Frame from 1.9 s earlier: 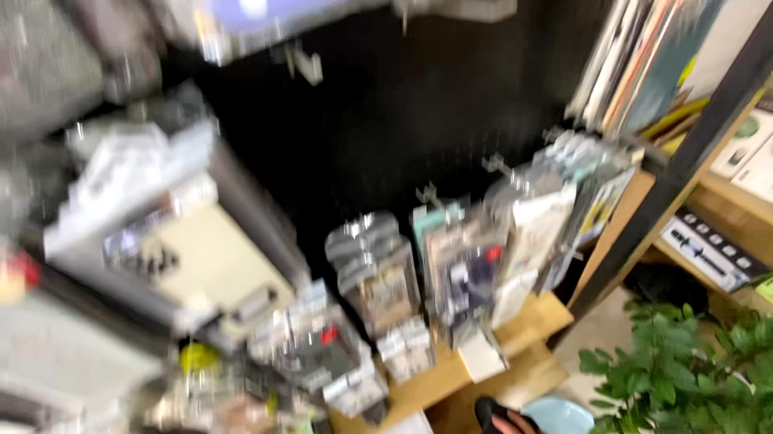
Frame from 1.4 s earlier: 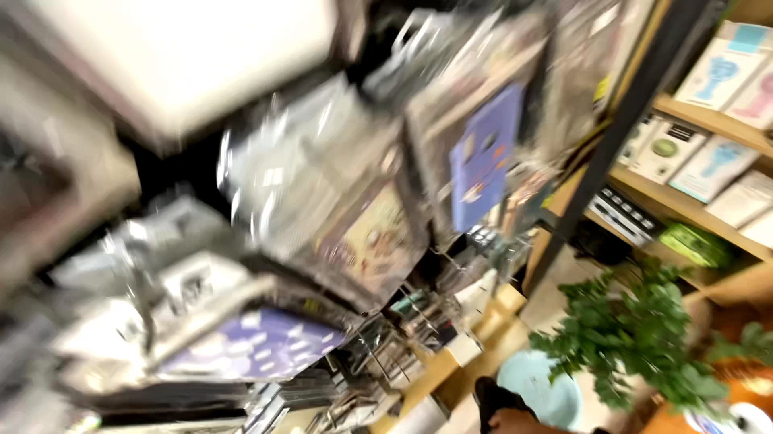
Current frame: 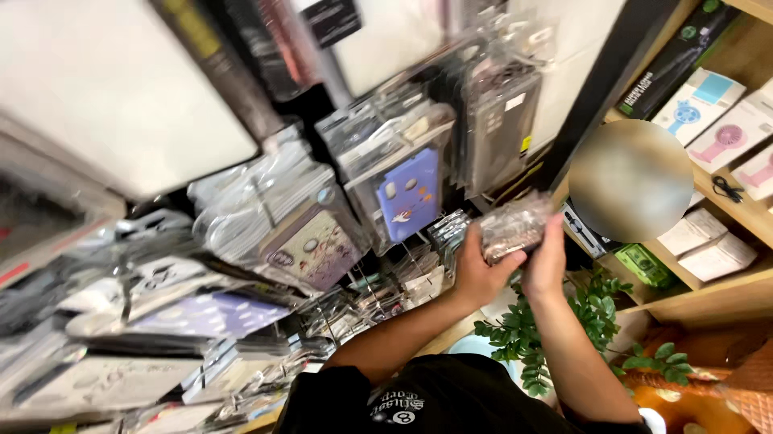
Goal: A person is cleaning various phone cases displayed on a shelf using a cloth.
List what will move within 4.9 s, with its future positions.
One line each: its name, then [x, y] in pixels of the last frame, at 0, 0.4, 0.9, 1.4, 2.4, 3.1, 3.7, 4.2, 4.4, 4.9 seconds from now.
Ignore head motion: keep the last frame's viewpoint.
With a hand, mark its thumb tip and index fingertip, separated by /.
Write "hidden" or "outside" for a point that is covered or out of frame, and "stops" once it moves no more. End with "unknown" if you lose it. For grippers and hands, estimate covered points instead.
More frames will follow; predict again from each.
stack of packaged phone cases with a teal one on top: [513, 227] [527, 369] outside outside outside outside [379, 433] outside outside [296, 416]
stack of packaged pink and blue phone cases: [308, 412] [308, 412] [308, 412] [308, 412] [308, 412] [308, 412] [308, 412] [308, 412] [305, 411] [322, 396]
packaged sunflower phone case: [302, 410] [302, 410] [302, 410] [302, 410] [302, 410] [302, 410] [302, 410] [302, 410] [300, 407] [322, 388]
left hand: [526, 254]/[495, 231] [517, 399]/[513, 358] outside outside outside outside outside/[375, 432] outside outside [293, 418]/[294, 416]
right hand: [553, 208]/[530, 205] [523, 396]/[526, 372] outside outside outside outside outside/[385, 428] [310, 402]/[328, 387] [304, 408]/[330, 384] [332, 390]/[342, 378]

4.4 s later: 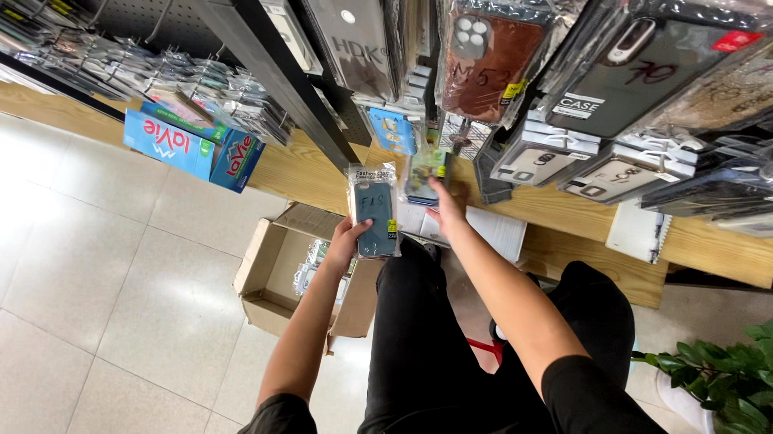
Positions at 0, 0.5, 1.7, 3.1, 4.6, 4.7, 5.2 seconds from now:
stack of packaged phone cases with a teal one on top: [376, 215] [407, 178] [401, 173] [412, 181] stops
stack of packaged pink and blue phone cases: [425, 181] [463, 185] [449, 183] [457, 197] stops
packaged sunflower phone case: [429, 170] [478, 175] [462, 177] [467, 184] stops
grey cleaning cloth: [493, 178] [493, 178] [493, 178] [493, 178] [619, 406] [601, 387] [524, 333]
left hand: [379, 221]/[376, 216] [408, 175]/[402, 176] [407, 193]/[383, 182] [425, 272]/[422, 259] [577, 408]/[566, 408] [571, 390]/[566, 395] [502, 332]/[510, 340]
right hand: [429, 177]/[463, 186] [480, 190]/[493, 191] [464, 185]/[483, 181] [525, 184]/[530, 183] [633, 373]/[646, 332] [642, 343]/[661, 298] [558, 346]/[529, 326]

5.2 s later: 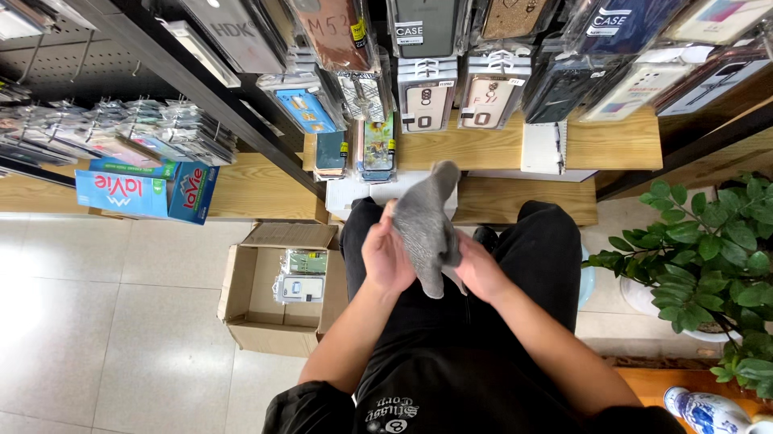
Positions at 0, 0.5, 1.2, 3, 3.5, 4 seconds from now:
grey cleaning cloth: [428, 227] [415, 211] [476, 163] hidden hidden [545, 34]
left hand: [391, 213]/[399, 218] [386, 211]/[383, 216] [375, 137]/[333, 101] unknown
right hand: [463, 234]/[440, 229] [460, 213]/[451, 210] [590, 116]/[562, 93] unknown

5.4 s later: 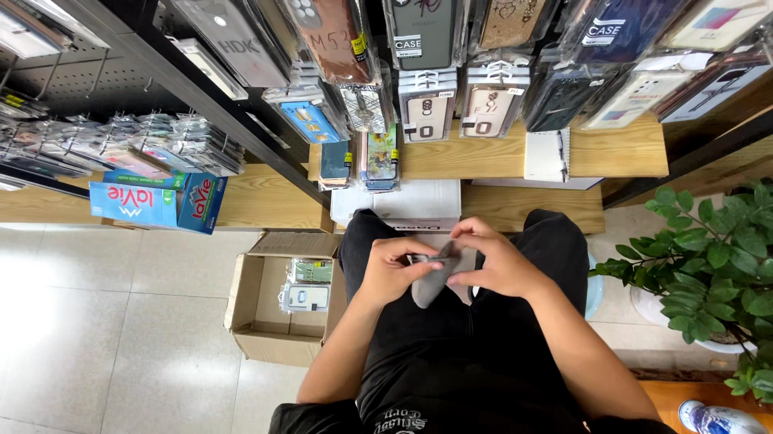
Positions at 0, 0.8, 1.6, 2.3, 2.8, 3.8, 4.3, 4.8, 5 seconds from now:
packaged sunflower phone case: [382, 156] [382, 156] [379, 152] [407, 201] [431, 231] [433, 220] [431, 231] [412, 218] [432, 238]
grey cleaning cloth: [442, 272] [443, 251] [477, 248] [472, 240] [486, 261] [445, 239] [445, 272] [477, 298] [510, 255]
left hand: [442, 264]/[436, 252] [409, 248]/[404, 236] [378, 168]/[355, 172] [408, 238]/[399, 221] [428, 236]/[433, 214] [410, 221]/[453, 205] [398, 212]/[449, 198] [383, 202]/[410, 170] [398, 218]/[425, 188]
right hand: [449, 279]/[460, 260] [465, 252]/[473, 246] [519, 224]/[482, 226] [491, 223]/[479, 223] [477, 247]/[479, 241] [410, 288]/[411, 235] [417, 308]/[413, 276] [490, 287]/[479, 272] [523, 253]/[518, 245]

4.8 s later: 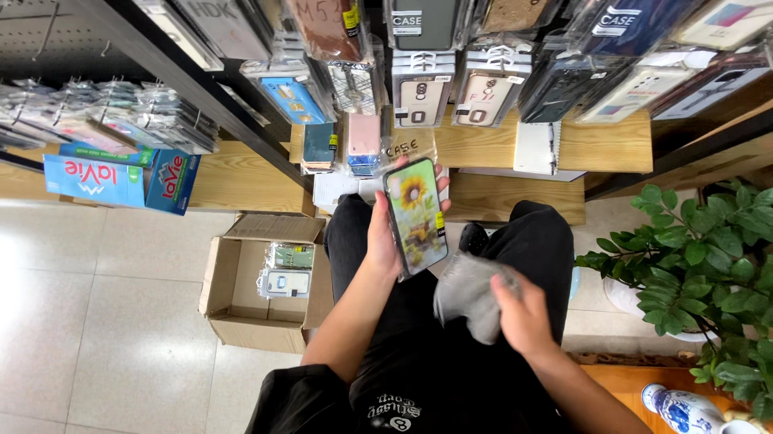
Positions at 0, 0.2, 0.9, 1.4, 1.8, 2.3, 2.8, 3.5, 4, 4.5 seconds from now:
packaged sunflower phone case: [415, 216] [432, 237] [462, 274] [448, 259] [451, 265] [446, 259] [450, 278] [451, 289] [452, 273] [440, 268]
grey cleaning cloth: [472, 295] [509, 253] [467, 251] [460, 281] [469, 272] [451, 281] [450, 260] [457, 249] [453, 273] [445, 278]
left hand: [381, 196]/[409, 160] [395, 212]/[424, 180] [428, 241]/[445, 205] [423, 255]/[440, 209] [417, 246]/[457, 230] [416, 245]/[444, 209] [425, 249]/[448, 210] [417, 249]/[445, 219] [424, 240]/[440, 197] [411, 233]/[431, 194]
right hand: [486, 284]/[474, 268] [523, 252]/[517, 242] [433, 302]/[432, 257] [431, 342]/[428, 284] [435, 307]/[423, 273] [424, 314]/[422, 271] [433, 301]/[432, 246] [431, 287]/[436, 232] [423, 313]/[433, 257] [408, 319]/[410, 267]

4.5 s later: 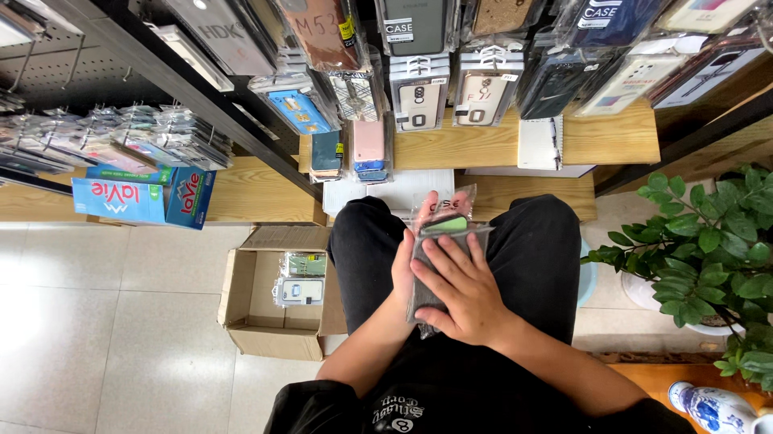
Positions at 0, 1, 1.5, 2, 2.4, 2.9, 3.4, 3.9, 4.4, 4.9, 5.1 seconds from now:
packaged sunflower phone case: [443, 263] [423, 257] [457, 284] [459, 291] [450, 271] [456, 246] [441, 242] [436, 231] [457, 270] [456, 268] [407, 223]
grey cleaning cloth: [447, 271] [498, 207] [458, 238] [460, 231] [490, 246] [482, 254] [441, 245] [442, 273] [460, 242] [491, 219] [503, 238]
left hand: [412, 230]/[430, 192] [405, 252]/[406, 181] [449, 267]/[448, 224] [456, 294]/[457, 225] [439, 266]/[433, 198] [444, 235]/[445, 229] [386, 252]/[446, 233] [399, 226]/[441, 223] [413, 262]/[465, 268] [444, 289]/[448, 235] [397, 224]/[400, 184]
right hand: [413, 313]/[412, 262] [517, 194]/[502, 194] [437, 261]/[422, 229] [468, 230]/[458, 199] [493, 216]/[471, 220] [482, 217]/[465, 212] [418, 278]/[425, 218] [410, 318]/[409, 264] [435, 283]/[430, 230] [506, 219]/[495, 185] [535, 236]/[524, 202]

